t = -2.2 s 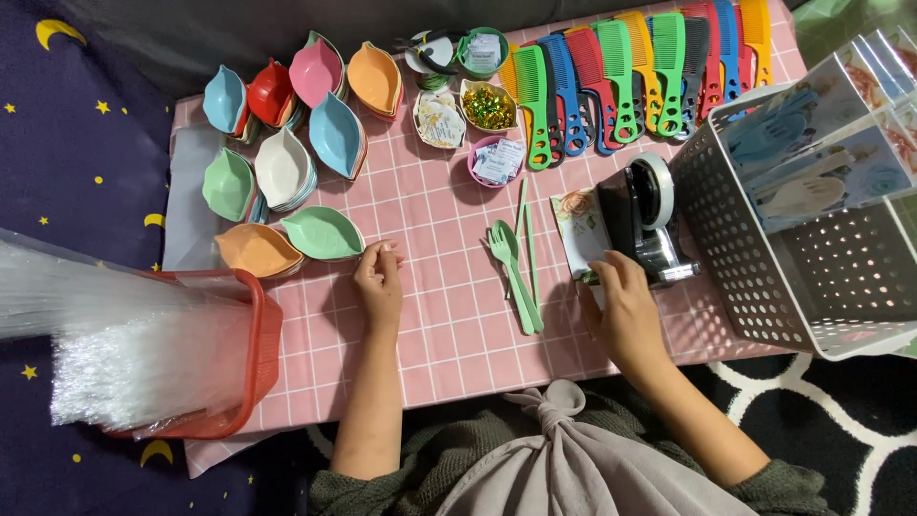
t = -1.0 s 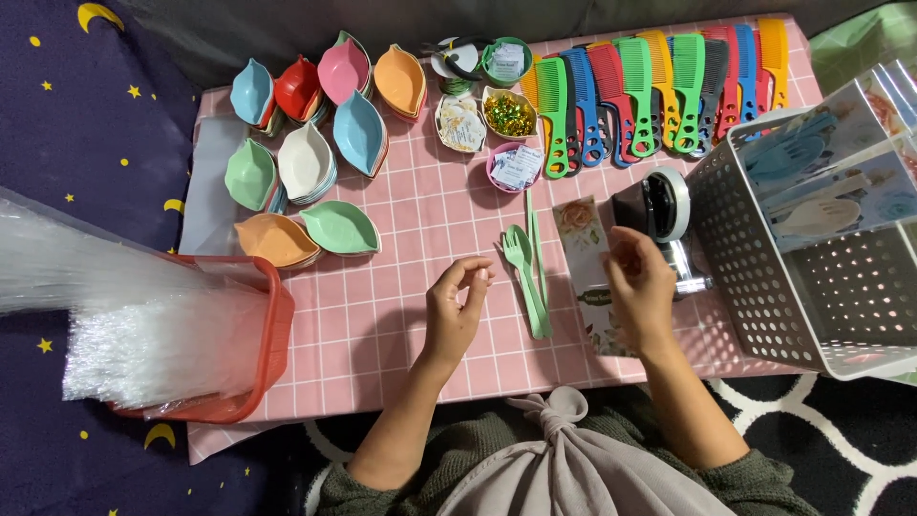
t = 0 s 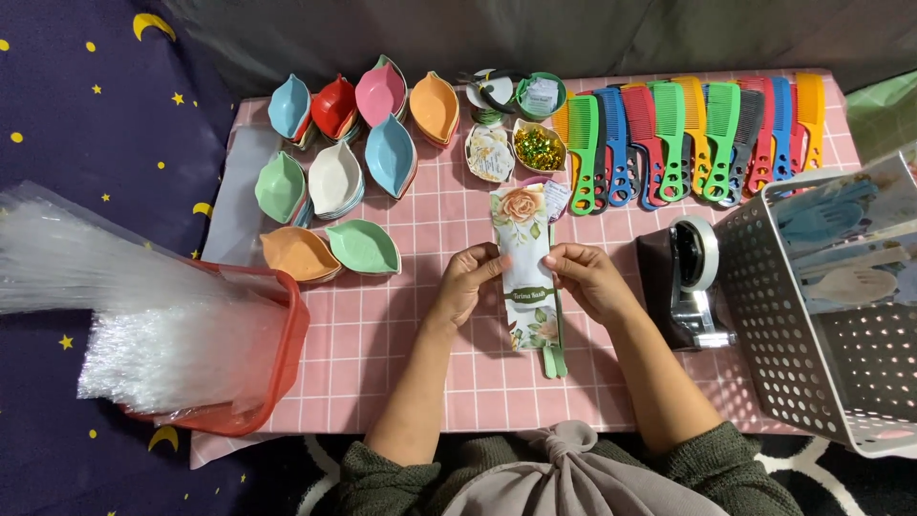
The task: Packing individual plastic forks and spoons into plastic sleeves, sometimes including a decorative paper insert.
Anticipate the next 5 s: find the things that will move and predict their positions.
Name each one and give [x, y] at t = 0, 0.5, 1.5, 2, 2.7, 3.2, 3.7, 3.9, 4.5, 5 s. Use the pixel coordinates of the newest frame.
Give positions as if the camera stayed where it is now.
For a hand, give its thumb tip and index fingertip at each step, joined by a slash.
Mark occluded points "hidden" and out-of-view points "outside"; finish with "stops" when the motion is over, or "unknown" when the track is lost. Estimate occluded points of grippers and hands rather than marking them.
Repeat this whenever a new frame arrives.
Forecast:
floral paper insert card: [526, 268] [522, 264] [556, 238] [566, 230] [722, 138] [696, 132] [679, 136] [671, 134] [651, 134] [609, 143]
clear plastic sleeve: hidden hidden [249, 183] [269, 150] [453, 286] [478, 285] [473, 285] [466, 285] [459, 286] [453, 283]
left hand: [518, 258]/[509, 267] [502, 260]/[501, 258] [276, 236]/[237, 220] [276, 155]/[267, 142] [480, 244]/[488, 241] [510, 258]/[512, 252] [502, 255]/[506, 252] [495, 251]/[499, 248] [495, 246]/[500, 252] [487, 242]/[493, 250]
right hand: [545, 258]/[547, 266] [538, 271]/[539, 273] [562, 251]/[564, 251] [571, 245]/[574, 250] [743, 163]/[733, 187] [703, 165]/[694, 179] [683, 169]/[673, 183] [675, 166]/[667, 173] [661, 165]/[655, 166] [621, 160]/[615, 163]

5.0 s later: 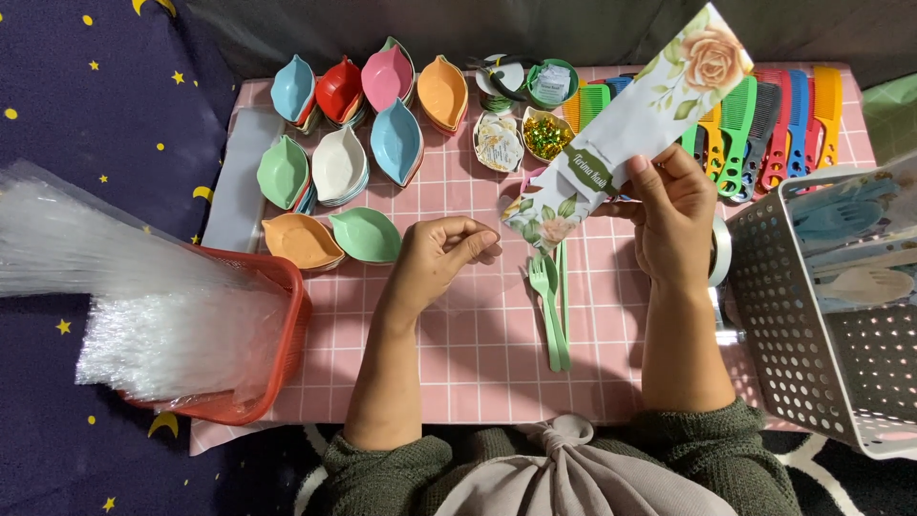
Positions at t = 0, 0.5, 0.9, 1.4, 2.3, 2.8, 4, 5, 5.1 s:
floral paper insert card: [628, 135] [596, 165] [571, 176] [545, 196] [495, 233] [489, 231] [506, 245] [497, 249] [496, 248]
clear plastic sleeve: [461, 277] [465, 277] [467, 278] [470, 278] [483, 316] [483, 317] [482, 325] stops
green plastic spoon: [552, 307] [552, 307] [552, 307] [552, 307] [552, 307] [552, 307] [541, 200] [511, 241] [505, 251]
left hand: [498, 235]/[503, 244] [504, 235]/[511, 241] [498, 228]/[504, 228] [490, 223]/[493, 219] [470, 203]/[528, 224] [460, 204]/[521, 226] [495, 208]/[537, 238] [488, 215]/[530, 239] [488, 208]/[530, 242]
right hand: [640, 153]/[633, 156] [567, 187]/[591, 159] [544, 203]/[559, 168] [542, 187]/[561, 146] [541, 173]/[547, 150] [556, 260]/[552, 251] [584, 158]/[590, 137] [531, 194]/[520, 182] [528, 198]/[517, 189]

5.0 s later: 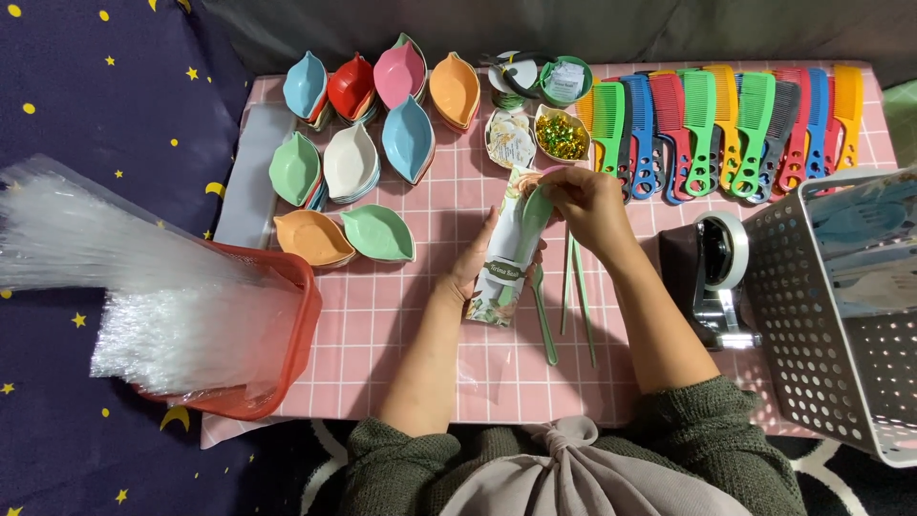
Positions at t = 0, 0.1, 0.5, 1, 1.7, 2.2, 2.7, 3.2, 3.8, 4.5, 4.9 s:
floral paper insert card: [510, 247] [509, 246] [502, 241] [479, 228] [480, 228] [513, 247] [528, 260] [521, 260] stops
clear plastic sleeve: [491, 327] [491, 327] [489, 320] [486, 308] [485, 308] [493, 325] stops
green plastic spoon: [524, 239] [519, 249] [510, 248] [488, 231] [489, 231] [517, 254] [532, 266] [526, 269] [527, 268] [520, 266] [519, 265]
green plastic fork: [542, 310] [542, 310] [542, 310] [542, 309] [552, 274] [600, 168] [557, 209] [536, 224] [527, 239] [516, 251] [515, 253]
left hand: [502, 212]/[543, 237] [501, 205]/[544, 240] [489, 205]/[532, 225] [452, 188]/[507, 207] [453, 187]/[509, 206] [497, 206]/[545, 240] [524, 218]/[563, 261] [521, 212]/[558, 249] [525, 212]/[556, 250] [516, 213]/[546, 235] [512, 210]/[547, 240]
right hand: [546, 192]/[535, 179] [542, 196]/[531, 186] [538, 203]/[527, 188] [524, 269]/[540, 266] [550, 229]/[557, 229] [652, 145]/[662, 135] [596, 157]/[595, 145] [562, 172]/[565, 164] [543, 192]/[544, 184] [530, 203]/[529, 195] [533, 205]/[528, 182]

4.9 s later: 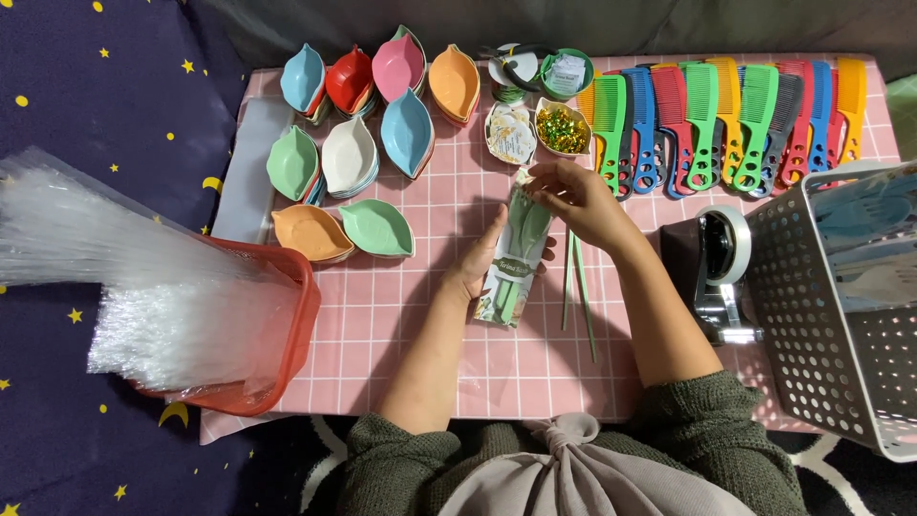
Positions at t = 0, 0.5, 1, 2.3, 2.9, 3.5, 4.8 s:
floral paper insert card: [517, 249] [515, 247] [516, 249] [512, 246] [508, 243] [503, 238] [497, 234]
green plastic spoon: [520, 259] [516, 255] [516, 258] [514, 255] [509, 251] [505, 248] [503, 243]
green plastic fork: [517, 247] [518, 247] [514, 254] [513, 251] [509, 250] [503, 251] [498, 249]
pair of green chopsticks: [576, 282] [576, 282] [576, 282] [576, 282] [576, 282] [576, 282] [600, 243]
left hand: [513, 205]/[548, 234] [515, 197]/[547, 226] [520, 207]/[540, 228] [511, 202]/[546, 232] [503, 197]/[542, 221] [486, 193]/[529, 214] [472, 194]/[529, 219]
right hand: [534, 199]/[529, 176] [552, 203]/[543, 191] [532, 206]/[525, 200] [527, 195]/[525, 187] [531, 202]/[524, 192] [555, 176]/[553, 171] [594, 214]/[600, 205]

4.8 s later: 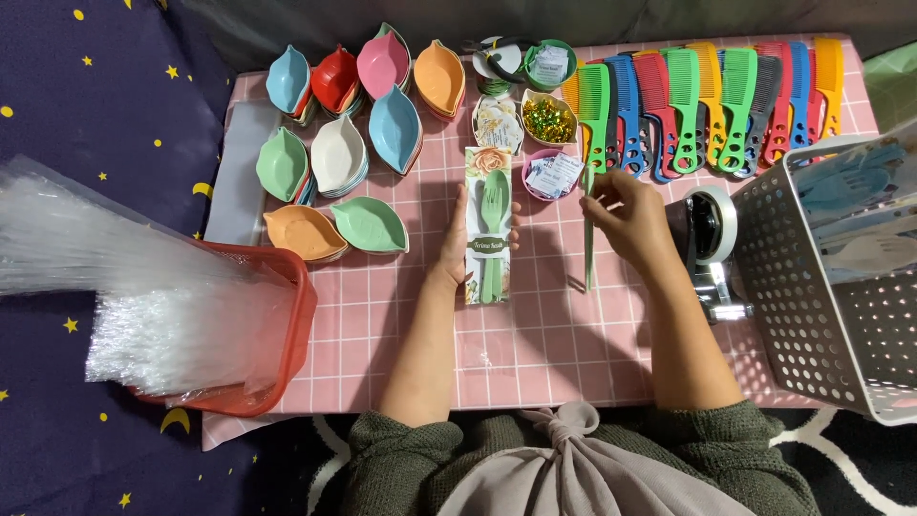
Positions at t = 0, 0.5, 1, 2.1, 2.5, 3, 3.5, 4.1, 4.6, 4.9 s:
pair of green chopsticks: [589, 226] [582, 197] [585, 192] [584, 188] [605, 107] [502, 142] [488, 188] [484, 216] [483, 229] [482, 231]
left hand: [462, 186]/[519, 208] [460, 183]/[518, 204] [462, 187]/[517, 207] [461, 187]/[520, 209] [483, 194]/[535, 223] [483, 194]/[537, 226] [480, 190]/[536, 221] [470, 188]/[525, 212] stops
right hand: [582, 200]/[588, 190] [581, 187]/[587, 174] [599, 179]/[621, 130] [600, 173]/[604, 133] [630, 73]/[658, 36] [502, 91]/[498, 57] [487, 128]/[474, 112] [484, 151]/[474, 133] [482, 167]/[475, 156] [504, 146]/[492, 143]

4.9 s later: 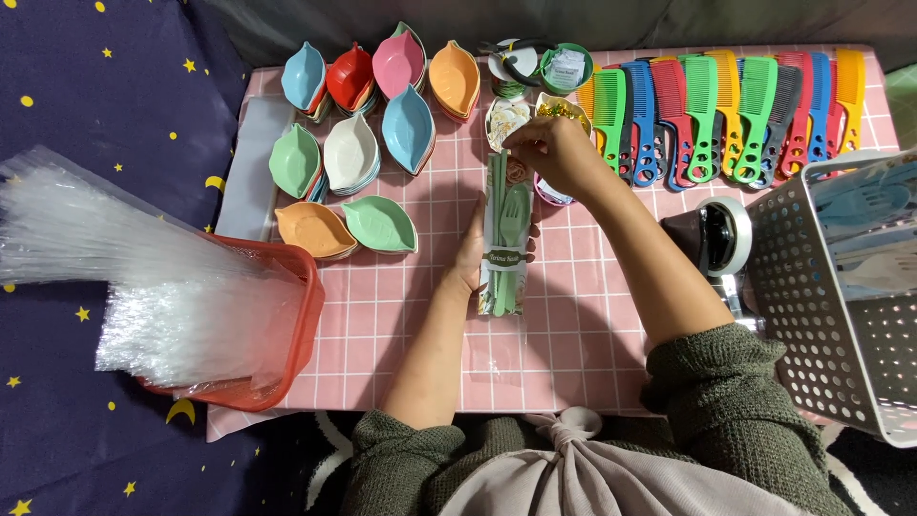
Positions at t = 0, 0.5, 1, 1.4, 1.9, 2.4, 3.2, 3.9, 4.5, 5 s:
floral paper insert card: [506, 238] [503, 259] [501, 271] [504, 270] [506, 277] [518, 234] [503, 191] [499, 206] [505, 212] [501, 226]
clear plastic sleeve: [500, 301] [502, 285] [500, 272] [504, 269] [506, 274] [517, 237] [501, 173] [496, 195] [502, 200] [499, 214]
green plastic spoon: [510, 245] [508, 269] [505, 282] [506, 282] [509, 290] [510, 258] [513, 210] [509, 224] [514, 229] [507, 243]
green plastic fork: [506, 251] [503, 274] [500, 287] [502, 286] [504, 294] [507, 263] [510, 215] [508, 229] [512, 235] [505, 247]
pair of green chopsticks: [493, 234] [490, 258] [490, 269] [494, 269] [494, 279] [494, 248] [493, 202] [490, 215] [495, 222] [489, 234]
left hand: [483, 191]/[540, 215] [478, 188]/[537, 213] [472, 185]/[540, 204] [480, 186]/[547, 207] [468, 190]/[538, 209] [438, 191]/[484, 179] [503, 214]/[499, 202] [502, 230]/[493, 224] [523, 264]/[503, 230] [508, 279]/[503, 247]
right hand: [518, 149]/[506, 146] [506, 199]/[509, 192] [510, 183]/[504, 174] [513, 192]/[510, 186] [513, 203]/[516, 204] [523, 224]/[527, 217] [528, 248]/[553, 195] [519, 289]/[538, 235] [526, 293]/[541, 235] [520, 288]/[522, 249]

